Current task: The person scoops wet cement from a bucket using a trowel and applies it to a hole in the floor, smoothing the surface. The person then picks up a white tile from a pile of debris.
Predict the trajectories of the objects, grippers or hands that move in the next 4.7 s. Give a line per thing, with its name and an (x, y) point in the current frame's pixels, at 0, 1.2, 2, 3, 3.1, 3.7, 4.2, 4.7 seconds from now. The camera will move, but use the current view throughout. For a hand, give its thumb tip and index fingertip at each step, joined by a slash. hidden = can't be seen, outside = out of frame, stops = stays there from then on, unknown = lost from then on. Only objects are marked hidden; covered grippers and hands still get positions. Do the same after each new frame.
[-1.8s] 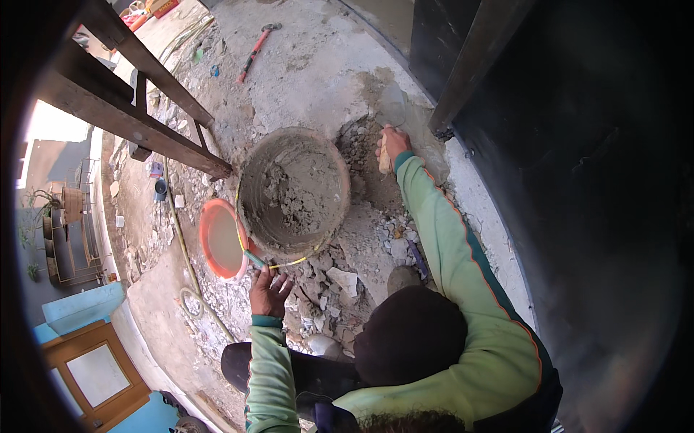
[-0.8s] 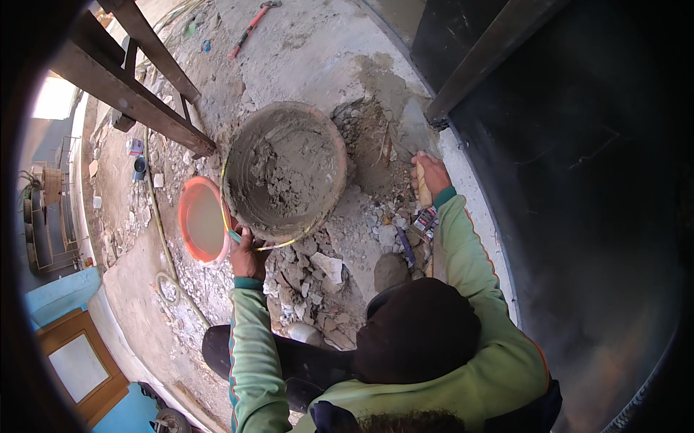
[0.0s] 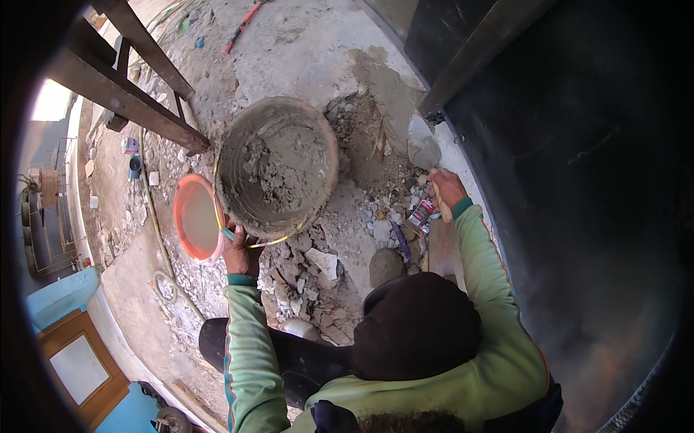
steel trowel with wooden handle: (427, 161) (438, 177) (322, 188) (435, 185) (429, 193) (405, 157) (416, 159) (404, 147)
left hand: (239, 227)/(236, 218) (241, 226)/(233, 215) (273, 221)/(256, 206) (244, 230)/(236, 220) stops
right hand: (432, 172)/(430, 181) (439, 199)/(442, 198) (345, 184)/(352, 174) (418, 209)/(421, 200) (421, 217)/(417, 212) (412, 170)/(398, 172) (420, 171)/(409, 176) (410, 157)/(400, 161)

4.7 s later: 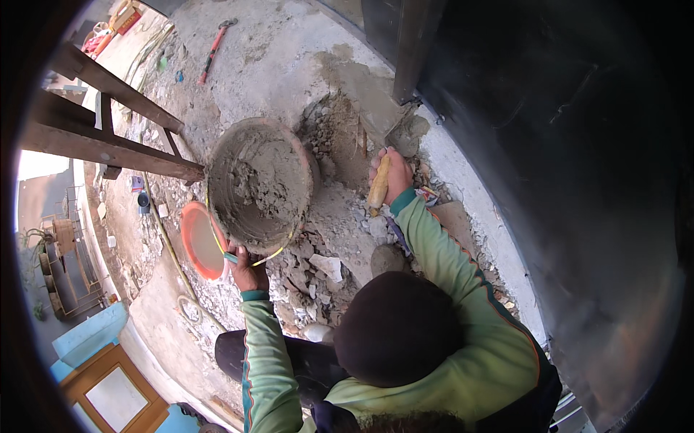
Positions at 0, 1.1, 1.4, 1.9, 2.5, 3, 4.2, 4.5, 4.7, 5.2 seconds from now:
steel trowel with wooden handle: (384, 139) (393, 136) (391, 166) (388, 152) (398, 135) (395, 135) (389, 139) (390, 140) (392, 134) (392, 146)
right hand: (391, 148)/(382, 154) (396, 145)/(386, 151) (396, 174)/(387, 182) (388, 162)/(380, 167) (399, 147)/(390, 154) (396, 148)/(389, 154) (392, 152)/(384, 159) (391, 153)/(383, 160) (395, 148)/(385, 154) (395, 159)/(388, 167)

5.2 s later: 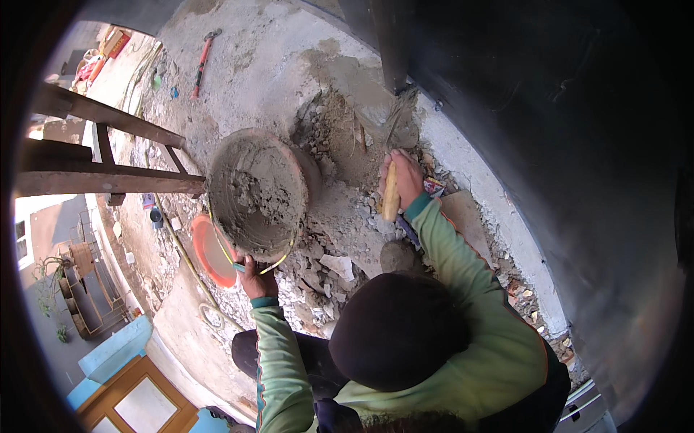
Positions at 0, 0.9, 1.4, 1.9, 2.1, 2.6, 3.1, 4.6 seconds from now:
steel trowel with wooden handle: (389, 141) (433, 131) (430, 139) (426, 136) (423, 146) (418, 148) (431, 135) (440, 164)
right hand: (393, 154)/(388, 163) (439, 148)/(442, 152) (438, 153)/(444, 150) (434, 155)/(434, 160) (430, 165)/(428, 169) (434, 171)/(438, 164) (445, 159)/(449, 153) (453, 183)/(460, 181)

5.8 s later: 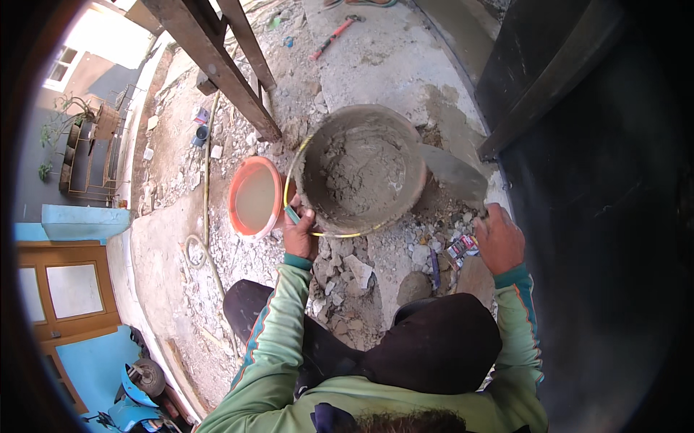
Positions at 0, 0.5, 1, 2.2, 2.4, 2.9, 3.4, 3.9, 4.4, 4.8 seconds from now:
steel trowel with wooden handle: (464, 186) (386, 204) (427, 210) (491, 209) (494, 194) (498, 206) (502, 192) (504, 184) stops
left hand: (313, 211)/(303, 196) (340, 209)/(325, 190) (307, 214)/(297, 199) (280, 210)/(278, 202) (290, 213)/(286, 206) (292, 215)/(288, 210) (291, 213)/(287, 209) (289, 214)/(288, 212) (290, 215)/(291, 211) (290, 214)/(294, 212)
right hand: (479, 222)/(488, 214) (413, 208)/(418, 204) (448, 239)/(449, 243) (476, 231)/(483, 227) (480, 211)/(491, 209) (480, 224)/(495, 218) (487, 212)/(492, 209) (494, 199)/(494, 197) (493, 200)/(495, 199) (493, 208)/(498, 206)

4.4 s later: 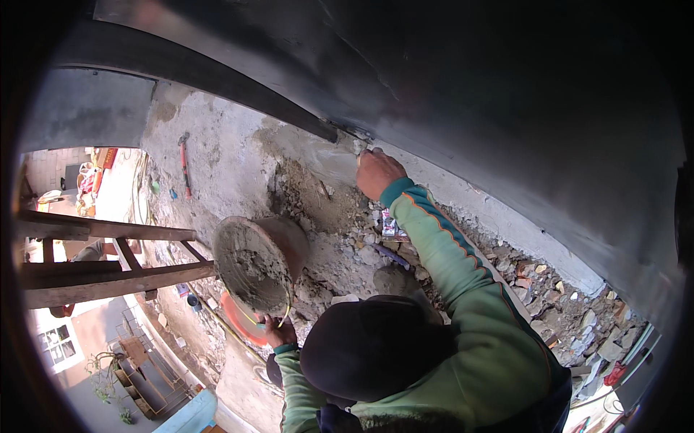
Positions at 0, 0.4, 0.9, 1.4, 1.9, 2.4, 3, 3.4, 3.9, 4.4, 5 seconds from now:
steel trowel with wooden handle: (361, 141) (361, 141) (365, 163) (365, 174) (386, 185) (395, 166) (370, 172) (364, 173) (364, 151) (358, 142) (356, 134)
right hand: (363, 166)/(369, 159) (370, 171)/(376, 162) (374, 184)/(372, 182) (377, 193)/(368, 195) (391, 208)/(381, 210) (392, 204)/(402, 183) (382, 209)/(388, 188) (373, 191)/(364, 195) (362, 187)/(369, 177) (355, 168)/(365, 160) (360, 168)/(365, 170)

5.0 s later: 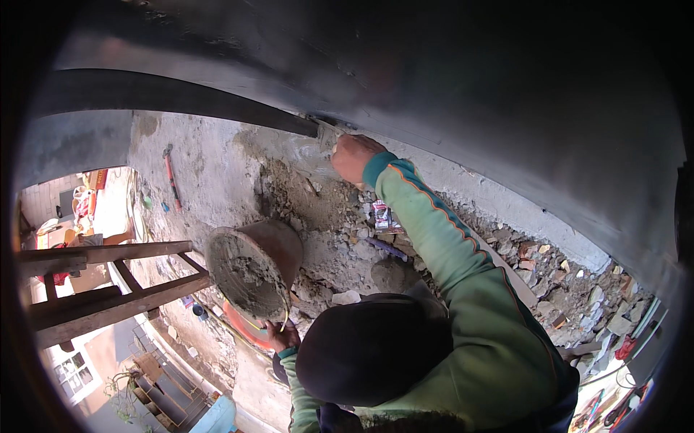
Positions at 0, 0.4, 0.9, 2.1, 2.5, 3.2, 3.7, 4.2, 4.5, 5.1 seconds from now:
steel trowel with wooden handle: (335, 130) (340, 135) (335, 138) (341, 137) (358, 157) (340, 167) (343, 179) (347, 172) (347, 176) (371, 170)
right hand: (344, 165)/(350, 166) (338, 167)/(345, 166) (341, 164)/(349, 157) (346, 157)/(351, 152) (367, 181)/(371, 174) (355, 186)/(347, 192) (359, 189)/(351, 197) (365, 186)/(355, 194) (366, 190)/(358, 198) (383, 188)/(375, 192)

